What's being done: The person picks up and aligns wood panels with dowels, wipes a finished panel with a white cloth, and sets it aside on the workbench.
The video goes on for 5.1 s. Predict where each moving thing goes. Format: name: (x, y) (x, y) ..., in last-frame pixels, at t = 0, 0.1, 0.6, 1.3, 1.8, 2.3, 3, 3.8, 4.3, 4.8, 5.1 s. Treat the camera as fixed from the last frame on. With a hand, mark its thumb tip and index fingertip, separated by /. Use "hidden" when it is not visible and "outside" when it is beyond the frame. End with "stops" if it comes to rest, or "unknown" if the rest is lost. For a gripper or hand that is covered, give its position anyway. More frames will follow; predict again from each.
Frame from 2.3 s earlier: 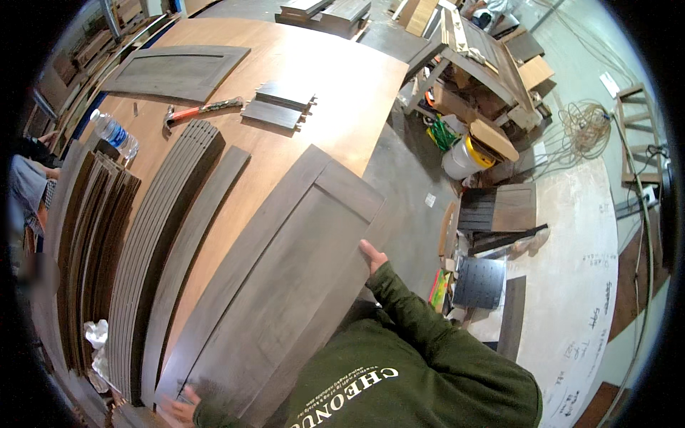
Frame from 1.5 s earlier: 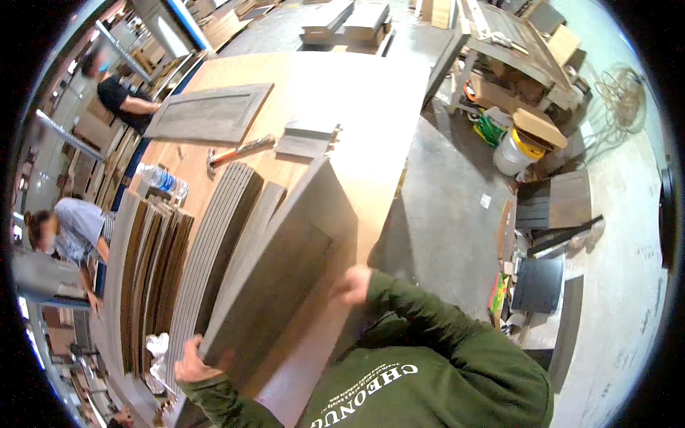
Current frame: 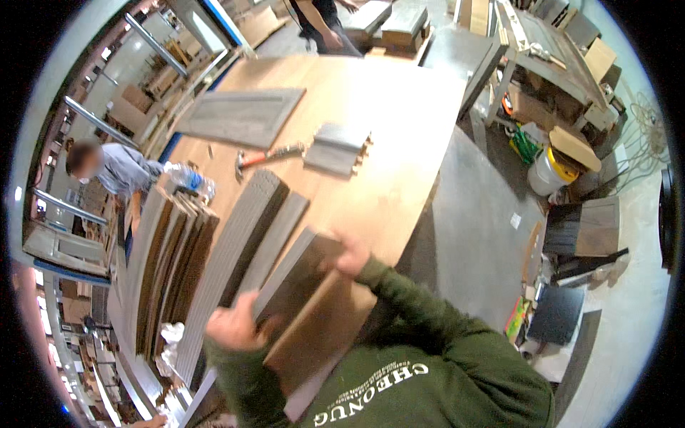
long gray framed cabinet door: (285, 294) (259, 302) (273, 288) (257, 321) (282, 331) (285, 312) (315, 302) (301, 349) (305, 300) (331, 305) (300, 250)
left hand: (288, 321)/(251, 295) (252, 345)/(212, 323) (262, 318)/(233, 292) (229, 338)/(207, 328) (205, 393)/(182, 397) (225, 357)/(202, 354) outside (213, 412)/(203, 420) (193, 394)/(177, 385) (207, 398)/(187, 395) (214, 376)/(191, 382)
right hand: (315, 269)/(320, 238) (296, 293)/(299, 249) (305, 279)/(306, 227) (341, 213)/(346, 182) (431, 102)/(421, 98) (405, 123)/(404, 112) (431, 123)/(426, 126) (437, 120)/(428, 127) (395, 170)/(379, 173) (422, 181)/(402, 183) (392, 149)/(385, 165)

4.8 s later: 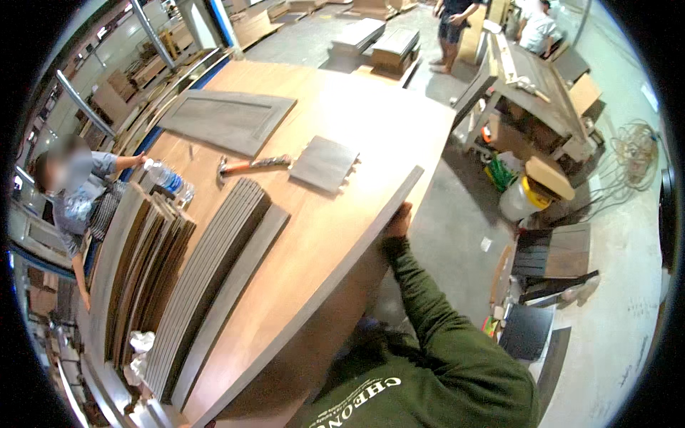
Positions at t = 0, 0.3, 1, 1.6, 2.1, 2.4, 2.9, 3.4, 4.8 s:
long gray framed cabinet door: (321, 321) (288, 268) (288, 349) (271, 361) (268, 354) stops
white wiping cloth: (140, 350) (140, 350) (140, 350) (136, 407) (225, 398) (218, 379) (218, 388) (219, 397) (264, 410)
left hand: (182, 414)/(161, 410) (191, 392)/(166, 398) (158, 372)/(146, 376) (161, 421)/(155, 418) (242, 400)/(222, 395) (237, 401)/(227, 395) (214, 377)/(206, 370) (206, 375)/(203, 371) (279, 401)/(266, 398)
right hand: (407, 203)/(386, 203) (380, 170)/(369, 185) (281, 299)/(269, 287) (243, 388)/(229, 379) (237, 383)/(218, 369) (236, 389)/(216, 371) (222, 387)/(210, 376) (221, 389)/(209, 380) (232, 367)/(214, 354)

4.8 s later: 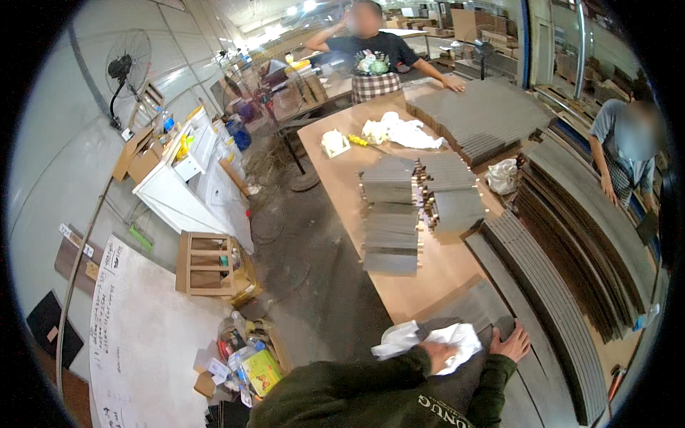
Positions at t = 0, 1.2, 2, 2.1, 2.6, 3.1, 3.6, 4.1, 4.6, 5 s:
white wiping cloth: (441, 342) (430, 347) (425, 328) (428, 333) (419, 321) (408, 338) (393, 321) outside outside (563, 423)
left hand: (444, 365)/(453, 352) (422, 370)/(435, 360) (417, 352)/(425, 339) (423, 356)/(428, 344) (435, 340)/(434, 335) (437, 356)/(438, 351) (394, 317)/(392, 302) outside outside outside
right hand: (499, 333)/(519, 322) (497, 333)/(519, 322) (497, 331)/(518, 320) (500, 335)/(521, 325) (509, 334)/(527, 323) (516, 335)/(527, 326) outside outside outside outside

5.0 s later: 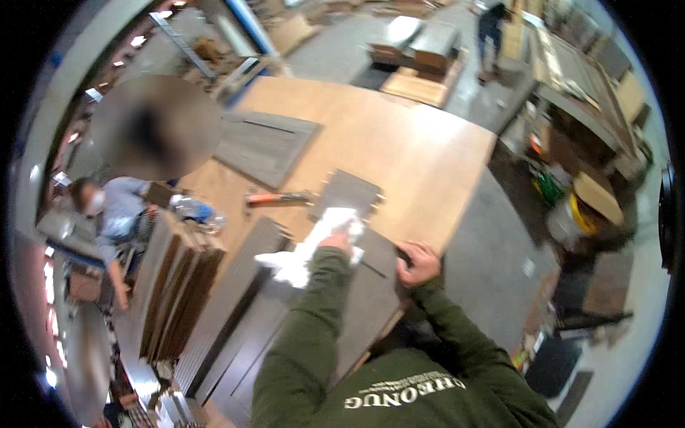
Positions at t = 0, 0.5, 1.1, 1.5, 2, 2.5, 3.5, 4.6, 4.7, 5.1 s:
long gray framed cabinet door: (300, 326) (300, 326) (300, 326) (300, 326) (294, 336) (247, 318) (264, 325) (247, 314) (254, 305) (252, 297)
white wiping cloth: (321, 241) (323, 238) (281, 379) outside outside outside outside (325, 321) (345, 303) (351, 304)
left hand: (348, 248)/(347, 236) (361, 232)/(360, 211) (317, 354)/(309, 340) (253, 413)/(254, 415) outside outside (238, 405)/(235, 403) (342, 304)/(342, 291) (361, 287)/(362, 277) (358, 292)/(354, 283)
right hand: (404, 260)/(403, 245) (410, 255)/(410, 240) (365, 347)/(348, 325) (355, 364)/(334, 352) (334, 351)/(311, 340) (242, 354)/(230, 339) (223, 373)/(212, 345) (248, 333)/(228, 313) (246, 326)/(227, 305) (236, 324)/(218, 304)

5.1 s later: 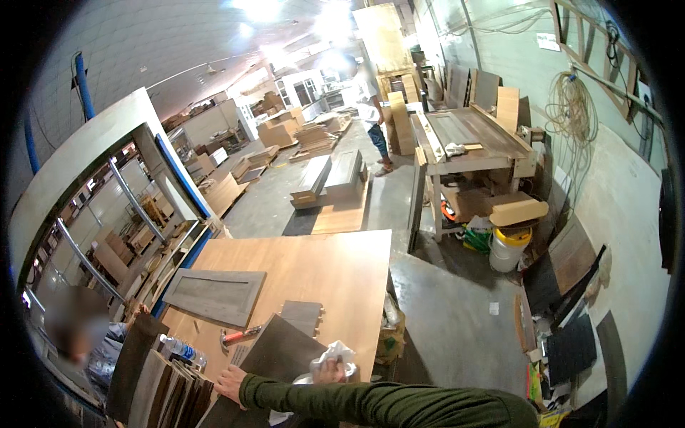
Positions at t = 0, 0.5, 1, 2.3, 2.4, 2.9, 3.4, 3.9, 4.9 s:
long gray framed cabinet door: (252, 401) (264, 407) outside outside (313, 427) (408, 333) (427, 329) (410, 335) (417, 296)
white wiping cloth: (332, 362) (345, 359) outside outside stops
left hand: (342, 366)/(336, 358) (357, 368)/(350, 356) outside outside outside (277, 339)/(260, 340) (319, 275)/(318, 269) (296, 294)/(298, 282) (414, 279)/(405, 274)
right hand: (240, 404)/(223, 386) (247, 402)/(231, 389) (261, 394)/(237, 375) (387, 301)/(390, 288) (373, 316)/(381, 302) (529, 302)/(547, 308) (549, 339)/(546, 353) (526, 355)/(520, 363) (422, 294)/(414, 308)

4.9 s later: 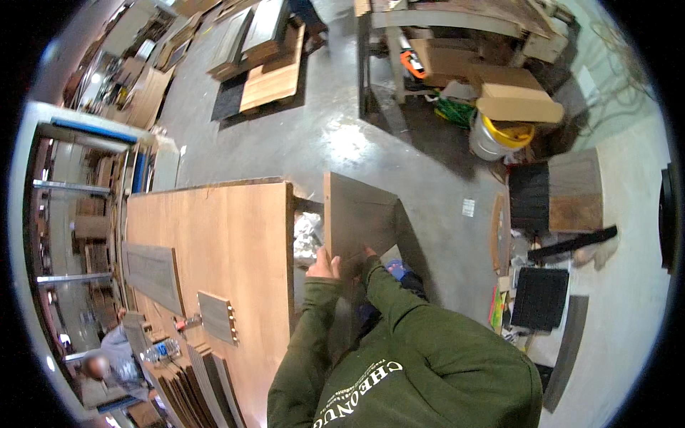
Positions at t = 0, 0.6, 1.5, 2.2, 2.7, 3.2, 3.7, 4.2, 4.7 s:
long gray framed cabinet door: (359, 225) (343, 226) hidden hidden hidden hidden hidden hidden hidden
short gray rail with dowels: (217, 317) (217, 317) (260, 368) outside outside (248, 421) (228, 409) (219, 382) (230, 385)
long narrow gray wood stile: (227, 391) (227, 391) (227, 391) (227, 391) (227, 391) (239, 399) (242, 418) (239, 410) (241, 409)
left hand: (336, 256)/(323, 246) (283, 311)/(277, 304) (285, 370)/(265, 369) outside outside outside/(262, 421) (243, 407)/(233, 401) (233, 384)/(226, 380) (241, 385)/(226, 381)
right hand: (360, 240)/(354, 250) (365, 255)/(368, 260) (281, 359)/(276, 348) outside (249, 391)/(239, 380) (241, 361)/(224, 352) (247, 379)/(245, 370) (246, 374)/(241, 366) (248, 372)/(243, 365)

